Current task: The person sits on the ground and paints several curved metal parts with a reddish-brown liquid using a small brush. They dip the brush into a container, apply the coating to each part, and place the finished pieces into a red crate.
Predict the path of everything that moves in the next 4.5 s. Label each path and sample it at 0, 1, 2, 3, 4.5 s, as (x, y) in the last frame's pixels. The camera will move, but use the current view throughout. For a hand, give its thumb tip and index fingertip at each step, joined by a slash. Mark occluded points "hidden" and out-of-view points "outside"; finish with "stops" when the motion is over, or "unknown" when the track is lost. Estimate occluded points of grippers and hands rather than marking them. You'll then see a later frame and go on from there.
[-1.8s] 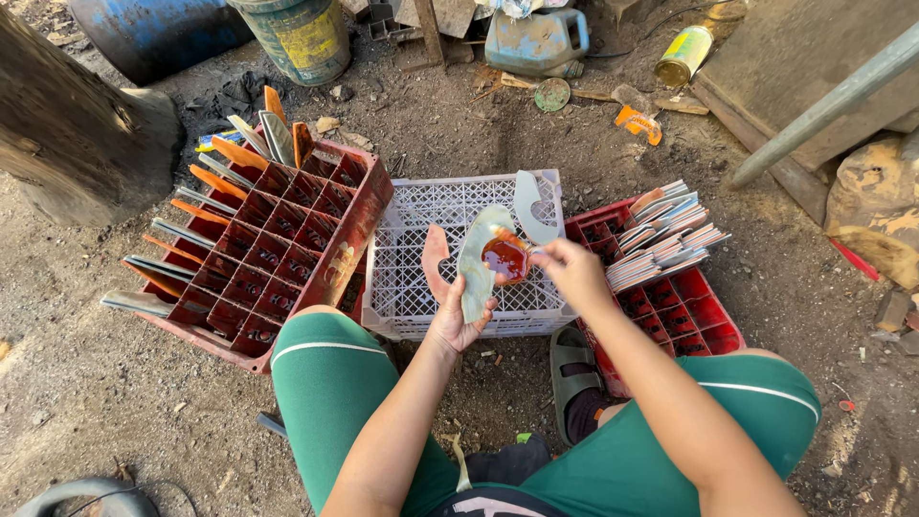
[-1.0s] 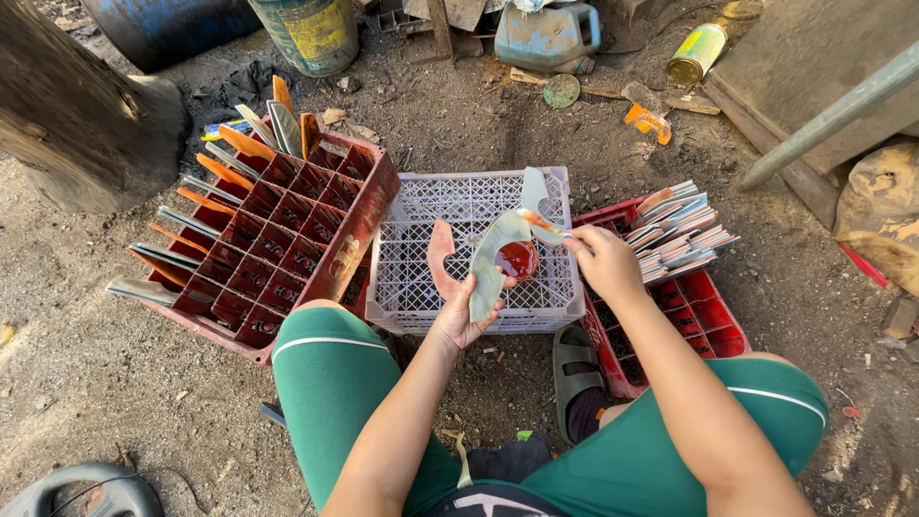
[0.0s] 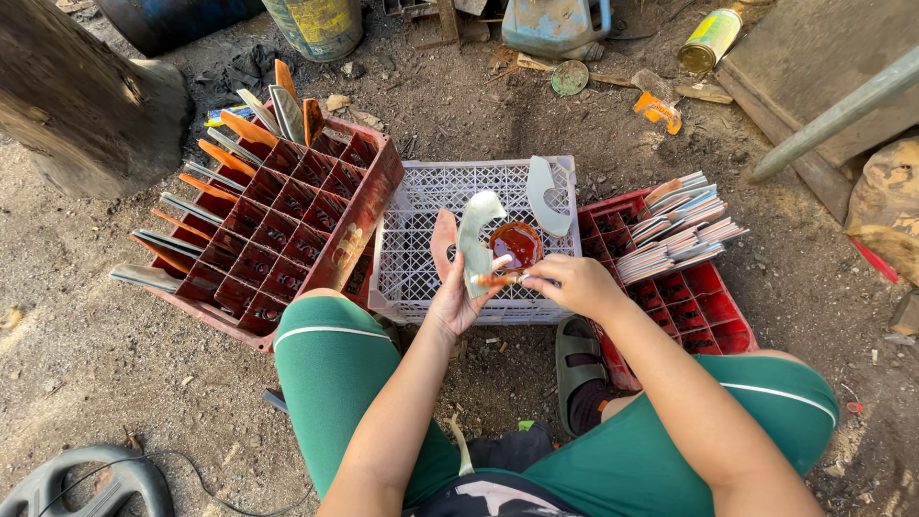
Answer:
grey-green curved metal part: (470, 240) (468, 239) (474, 243) (494, 257) (179, 228)
small blue-handled brush: (514, 279) (534, 268) (527, 260) (541, 243) (536, 241)
left hand: (457, 250)/(490, 245) (453, 250)/(484, 241) (463, 256)/(494, 249) (478, 271)/(506, 265) (150, 273)/(133, 220)
right hand: (529, 286)/(533, 275) (544, 276)/(546, 267) (543, 270)/(544, 261) (551, 256)/(553, 245) (546, 229)/(552, 218)

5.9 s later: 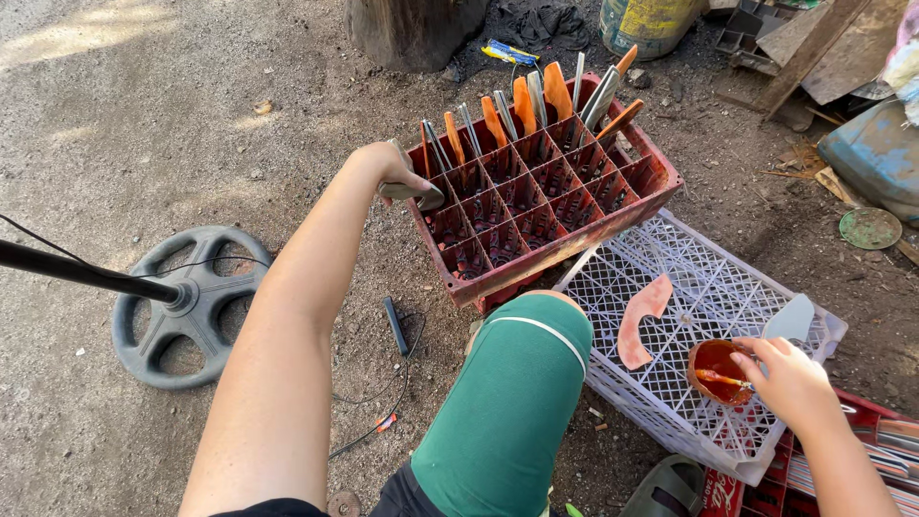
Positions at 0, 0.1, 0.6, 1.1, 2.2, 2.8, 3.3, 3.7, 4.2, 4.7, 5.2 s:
grey-green curved metal part: (412, 191) (412, 189) (415, 193) (421, 188) (422, 176) (425, 185) (424, 182) (419, 184) (433, 201) stops
small blue-handled brush: (738, 382) (740, 383) (737, 383) (768, 389) (768, 393) (768, 393) (768, 393) (768, 393) (768, 393) (758, 398) (762, 399)
left hand: (430, 191)/(400, 193) (432, 185)/(400, 184) (418, 187)/(399, 163) (417, 180)/(398, 153) (427, 172)/(413, 163) (413, 179)/(412, 172) (410, 175)/(412, 163) (396, 182)/(379, 150) (405, 172)/(377, 133) (702, 366)/(692, 326) (641, 355)/(620, 322)
right hand: (737, 358)/(738, 344) (736, 361)/(737, 348) (740, 370)/(738, 356) (714, 344)/(711, 332) (430, 177)/(432, 174) (436, 180)/(439, 176) (435, 187)/(438, 186) (438, 188)/(442, 185) (615, 241)/(621, 228) (793, 403)/(792, 391) (782, 414)/(779, 409)

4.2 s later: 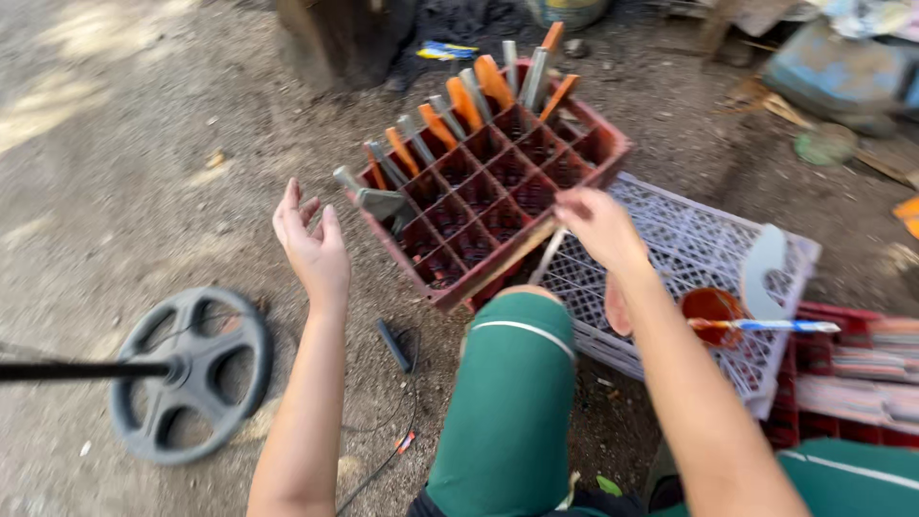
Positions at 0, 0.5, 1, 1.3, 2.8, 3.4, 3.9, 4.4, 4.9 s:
small blue-handled brush: (758, 325) (735, 325) (740, 324) (759, 325) (862, 349) (835, 356) (735, 340) (732, 342) (764, 344)
pink-orange curved metal part: (615, 304) (615, 304) (620, 275) (620, 277) (654, 287) (663, 293) (680, 297) (686, 300) (680, 292)
left hand: (330, 204)/(290, 173) (673, 311)/(654, 274) (620, 313)/(591, 286) (614, 307)/(600, 292) (645, 300)/(641, 286) (647, 297)/(653, 289) (658, 300)/(667, 294) (668, 304)/(676, 300) (658, 299)/(665, 296)
right hand: (560, 214)/(562, 199) (767, 321)/(763, 310) (761, 333)/(757, 329) (789, 332)/(785, 328) (867, 385)/(876, 364) (844, 388)/(850, 364) (741, 354)/(746, 346) (739, 353)/(749, 343) (752, 356)/(759, 351)

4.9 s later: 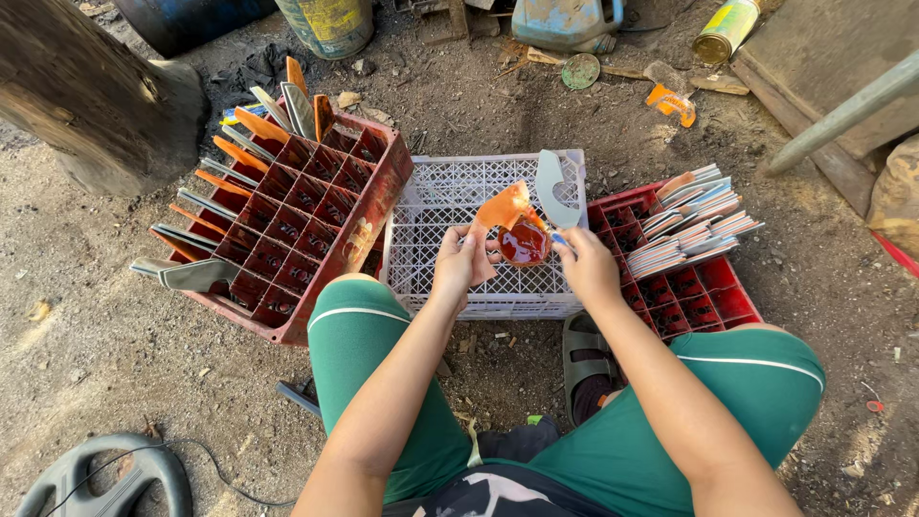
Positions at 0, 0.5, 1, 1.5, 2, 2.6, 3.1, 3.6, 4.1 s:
small blue-handled brush: (553, 236) (565, 231) (575, 206) (544, 236) (538, 247) (537, 245) (545, 238) (565, 222) (541, 236)
pink-orange curved metal part: (485, 223) (492, 225) (484, 223) (493, 227) (484, 216) (489, 219) (481, 211) (494, 218) (479, 188)
left hand: (471, 235)/(478, 231) (473, 235)/(484, 233) (479, 238)/(481, 226) (489, 250)/(487, 227) (475, 249)/(477, 220) (484, 255)/(483, 224) (474, 243)/(473, 219) (469, 232)/(483, 233) (462, 203)/(474, 211)
right hand: (551, 248)/(556, 243) (574, 243)/(573, 238) (581, 226)/(573, 219) (546, 245)/(551, 237) (548, 258)/(547, 256) (542, 255)/(546, 245) (546, 248)/(550, 237) (568, 234)/(575, 227) (552, 248)/(545, 247)

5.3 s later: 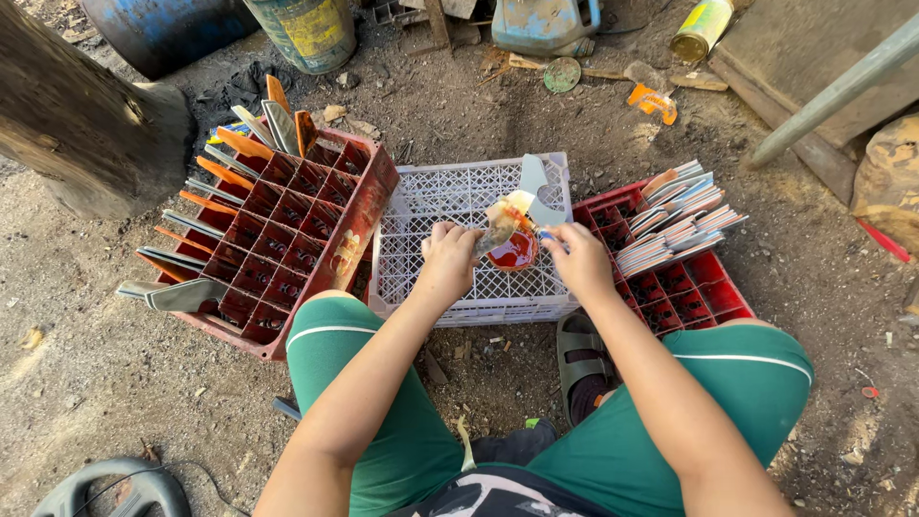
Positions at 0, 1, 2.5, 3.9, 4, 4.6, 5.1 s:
small blue-handled brush: (540, 234) (555, 231) (542, 242) (545, 231) (544, 231) (500, 257) (519, 248)
pink-orange curved metal part: (497, 230) (492, 232) (499, 236) (477, 236) stops
left hand: (471, 263)/(478, 235) (471, 268)/(475, 241) (464, 266)/(463, 210) (454, 248)/(467, 249) stops
right hand: (541, 245)/(544, 236) (555, 238)/(561, 229) (545, 253)/(548, 240) (545, 240)/(550, 230) (546, 242)/(551, 233) (508, 269)/(505, 262) (520, 257)/(526, 245)

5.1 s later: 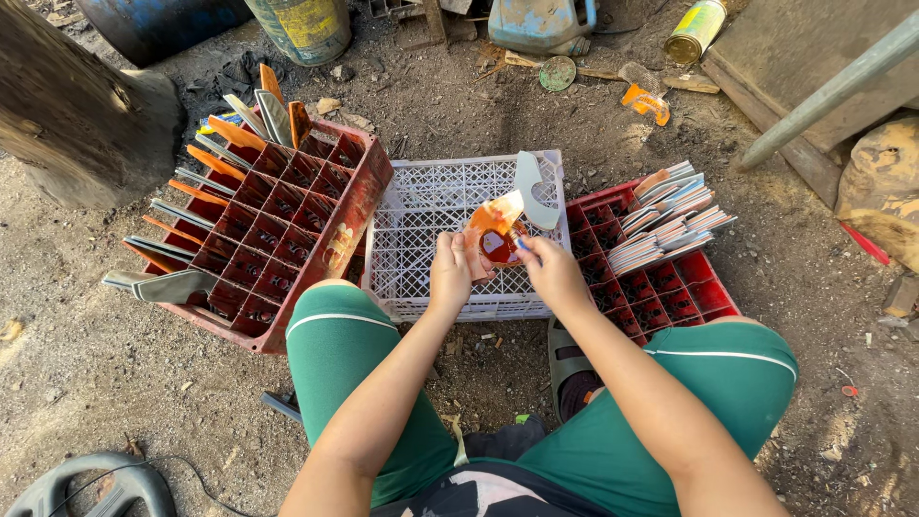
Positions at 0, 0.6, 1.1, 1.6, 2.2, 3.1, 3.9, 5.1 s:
small blue-handled brush: (518, 243) (517, 246) (535, 237) (548, 221) (554, 216) (521, 261) (536, 241) (544, 232)
pink-orange curved metal part: (481, 225) (467, 221) (463, 211) (483, 216) (520, 260) (487, 234) (490, 233) (494, 240)
left hand: (458, 237)/(466, 242) (441, 230)/(456, 239) (460, 235)/(468, 229) (480, 250)/(483, 255) (482, 278)/(496, 242) (459, 262)/(458, 250) (459, 262)/(460, 245) (457, 262)/(461, 254)
right hand: (520, 251)/(526, 240) (524, 257)/(526, 245) (515, 256)/(514, 262) (532, 237)/(530, 242) (552, 235)/(548, 245) (531, 265)/(538, 258) (534, 255)/(538, 251) (538, 243)/(552, 238)

